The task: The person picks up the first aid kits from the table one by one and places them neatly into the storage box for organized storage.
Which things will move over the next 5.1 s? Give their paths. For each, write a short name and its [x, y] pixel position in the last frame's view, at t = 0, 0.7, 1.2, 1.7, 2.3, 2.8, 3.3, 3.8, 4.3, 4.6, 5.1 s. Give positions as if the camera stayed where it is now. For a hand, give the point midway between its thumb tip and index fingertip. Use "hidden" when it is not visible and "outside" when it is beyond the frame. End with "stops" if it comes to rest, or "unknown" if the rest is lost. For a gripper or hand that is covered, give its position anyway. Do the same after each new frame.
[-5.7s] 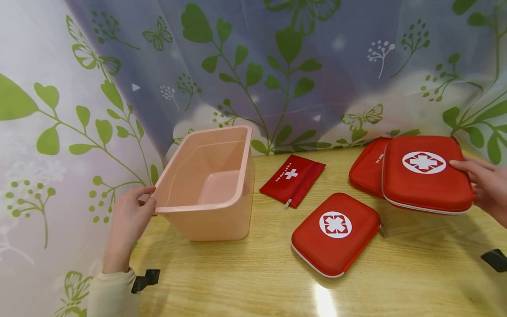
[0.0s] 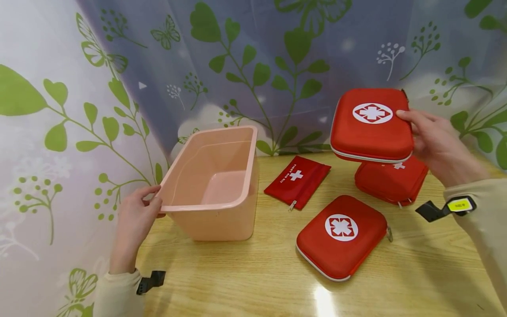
large red hard-shell first aid case: hidden [355, 124] [344, 125] [337, 125] [325, 125] [314, 127] [310, 127] [301, 130] [293, 131] [287, 132] [279, 133]

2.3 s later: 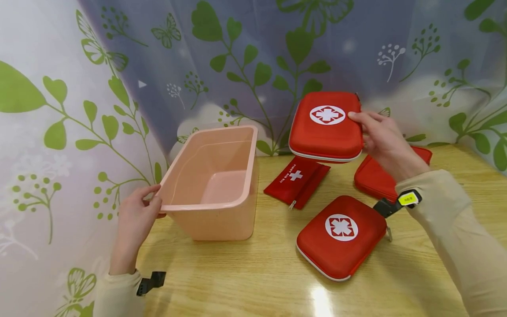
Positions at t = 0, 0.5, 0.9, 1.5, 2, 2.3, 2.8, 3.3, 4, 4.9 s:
large red hard-shell first aid case: [326, 125] [315, 127] [310, 127] [301, 130] [294, 131] [288, 132] [280, 133] [273, 134] [266, 134] [253, 136]
right hand: [344, 115] [334, 116] [330, 116] [321, 118] [312, 117] [307, 118] [300, 120] [294, 120] [285, 120] [274, 122]

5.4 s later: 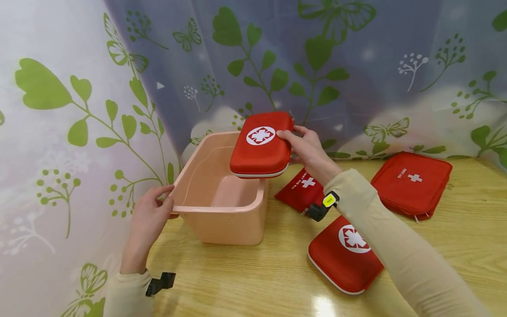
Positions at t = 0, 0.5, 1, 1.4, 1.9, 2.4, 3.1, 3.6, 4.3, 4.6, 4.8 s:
large red hard-shell first aid case: [261, 144] [253, 146] [247, 148] [241, 149] [234, 154] [231, 164] [233, 188] [237, 195] stops
right hand: [283, 130] [275, 132] [268, 133] [261, 134] [246, 136] [236, 146] [231, 156] [230, 164] unknown

